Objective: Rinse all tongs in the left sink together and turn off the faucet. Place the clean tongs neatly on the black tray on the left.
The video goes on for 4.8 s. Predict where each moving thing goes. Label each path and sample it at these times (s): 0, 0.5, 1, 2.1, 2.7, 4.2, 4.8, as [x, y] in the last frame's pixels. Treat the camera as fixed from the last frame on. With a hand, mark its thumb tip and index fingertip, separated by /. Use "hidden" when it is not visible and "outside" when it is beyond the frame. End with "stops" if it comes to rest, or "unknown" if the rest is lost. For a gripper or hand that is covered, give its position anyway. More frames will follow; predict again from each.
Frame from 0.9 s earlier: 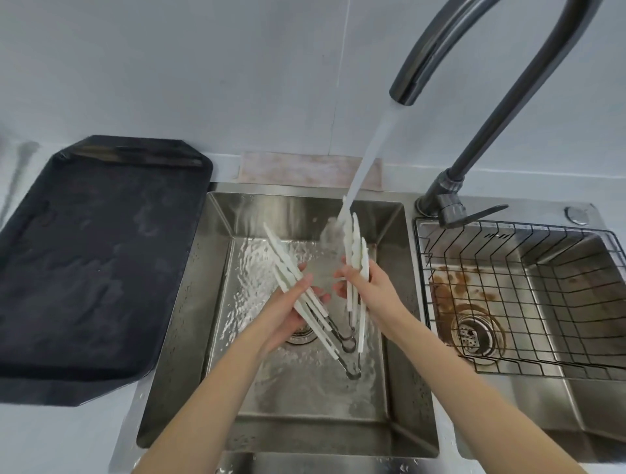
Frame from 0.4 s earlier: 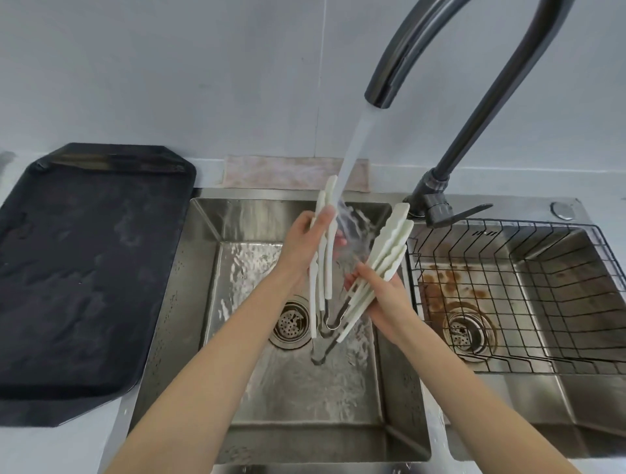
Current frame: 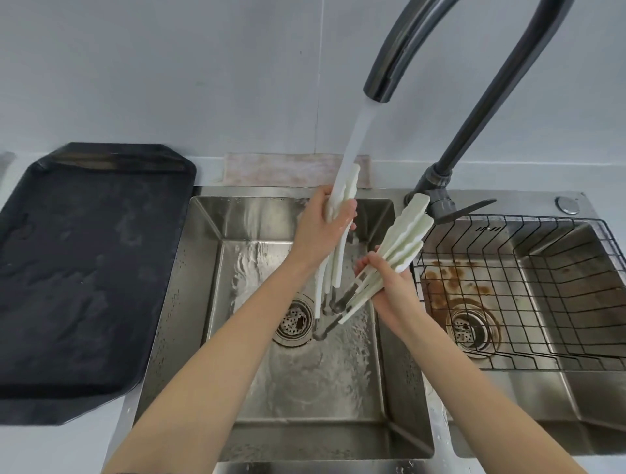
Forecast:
bunch of white tongs: [354, 264] [353, 262] [342, 291] [328, 275] [323, 279] [314, 296] [201, 246]
dark metal faucet lever: [471, 207] [471, 207] [471, 207] [475, 204] [475, 195] [468, 200] [468, 200]
left hand: [352, 197]/[345, 194] [328, 197]/[326, 200] [325, 247]/[314, 236] [294, 231]/[288, 230] [293, 233]/[285, 233] [301, 288]/[300, 282] [182, 227]/[187, 224]
right hand: [366, 254]/[372, 250] [369, 248]/[378, 243] [353, 261]/[359, 267] [468, 200]/[460, 201] [456, 198]/[454, 200] [325, 291]/[333, 289] [218, 234]/[231, 233]

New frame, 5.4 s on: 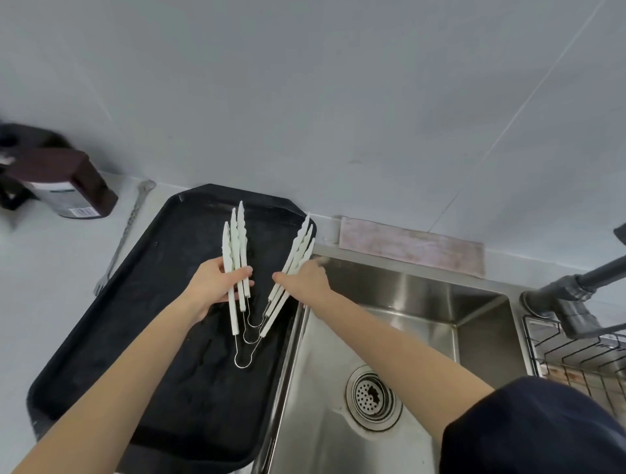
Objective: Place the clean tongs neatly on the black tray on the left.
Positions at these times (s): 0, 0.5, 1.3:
left hand: [250, 268]/[250, 267] [245, 274]/[234, 262] [252, 266]/[231, 233]
right hand: [275, 274]/[303, 267] [265, 281]/[302, 256] [268, 281]/[283, 241]

